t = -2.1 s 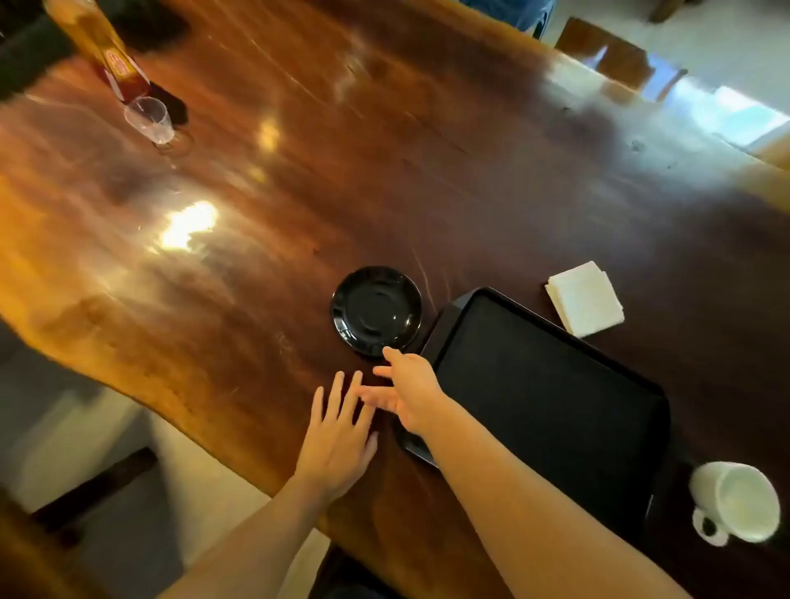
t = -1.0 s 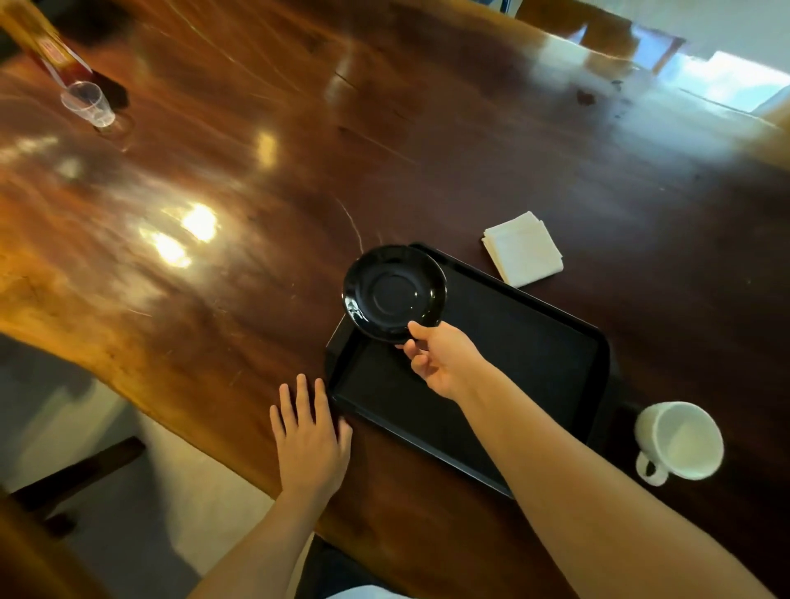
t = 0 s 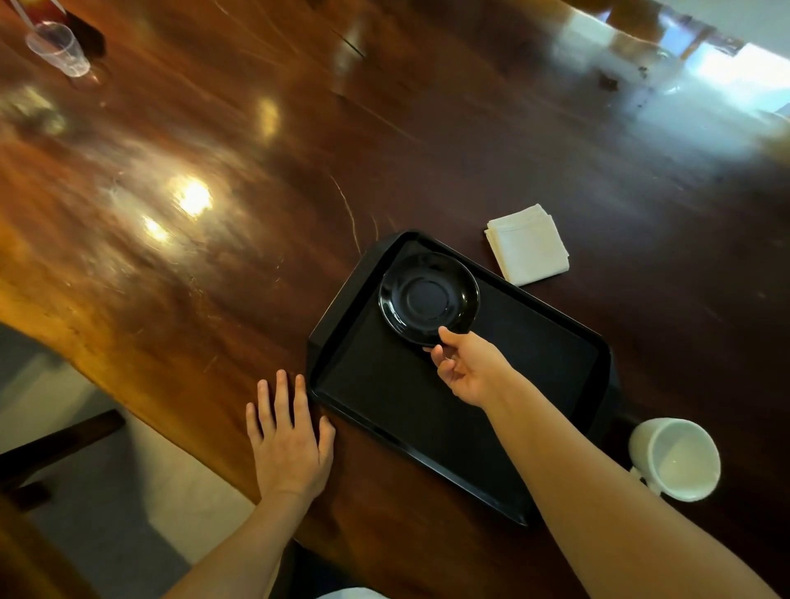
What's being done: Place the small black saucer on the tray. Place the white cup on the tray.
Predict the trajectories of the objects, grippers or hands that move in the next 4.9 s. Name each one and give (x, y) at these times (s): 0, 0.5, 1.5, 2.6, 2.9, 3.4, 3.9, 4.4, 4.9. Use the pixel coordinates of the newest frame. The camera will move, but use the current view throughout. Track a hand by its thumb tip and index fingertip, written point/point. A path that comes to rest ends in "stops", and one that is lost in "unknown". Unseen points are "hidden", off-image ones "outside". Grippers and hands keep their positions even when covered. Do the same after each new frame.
white cup: (675, 458) (675, 458) (675, 458) (628, 397) (570, 377) (559, 363) stops
left hand: (325, 413)/(296, 382) (333, 423)/(301, 392) (350, 438)/(311, 410) (352, 438)/(312, 411) (352, 437)/(312, 410) stops
right hand: (438, 334)/(436, 333) (452, 362)/(452, 355) (642, 481)/(647, 485) (604, 423)/(576, 425) (552, 401)/(529, 412) (534, 386)/(511, 396) (563, 385)/(607, 393) (539, 286)/(554, 278) (521, 253)/(565, 240)

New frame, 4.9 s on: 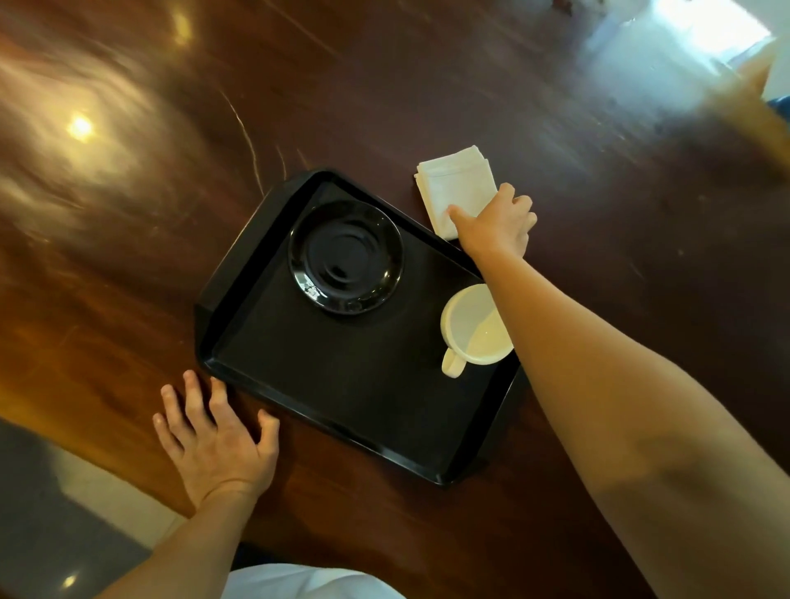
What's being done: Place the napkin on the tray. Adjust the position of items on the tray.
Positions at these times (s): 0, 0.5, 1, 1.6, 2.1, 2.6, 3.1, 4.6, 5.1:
white cup: (476, 325) (476, 325) (476, 325) (476, 325) (476, 325) (476, 325) (476, 325) (522, 320) (517, 319)
folded white napkin: (456, 190) (459, 195) (492, 194) (424, 337) (371, 399) (368, 380) (373, 379) (359, 386) (359, 386)
right hand: (454, 203)/(501, 189) (457, 211)/(493, 200) (499, 205)/(522, 190) (446, 343)/(456, 324) (394, 395)/(398, 378) (399, 397)/(417, 379) (414, 390)/(422, 380) (489, 346)/(482, 350) (384, 332)/(382, 339)

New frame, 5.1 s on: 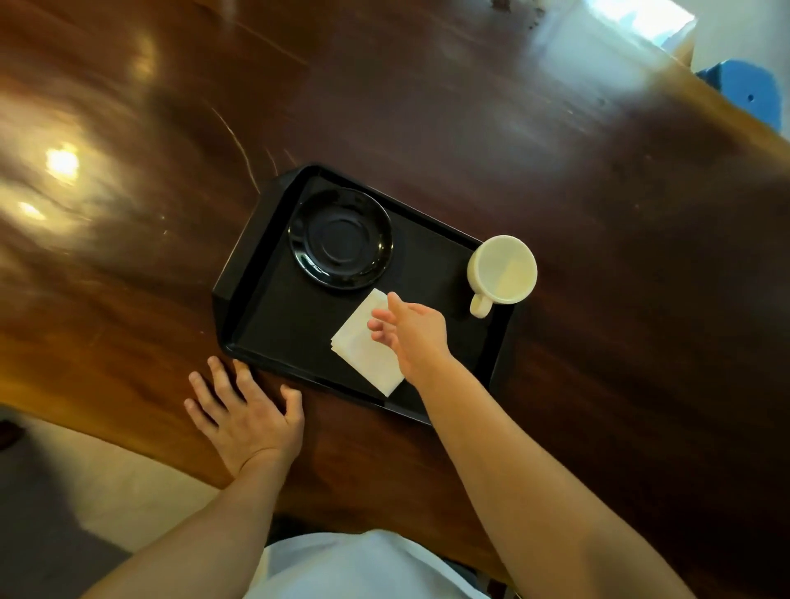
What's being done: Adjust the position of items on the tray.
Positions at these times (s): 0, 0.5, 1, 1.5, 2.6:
small black saucer: (341, 238) (346, 239) (341, 222) stops
folded white napkin: (369, 345) (369, 345) (369, 345) (369, 345) (397, 323)
right hand: (389, 299)/(387, 306) (359, 289)/(349, 295) (354, 272)/(349, 276) (378, 355)/(356, 324) (417, 335)/(412, 359)

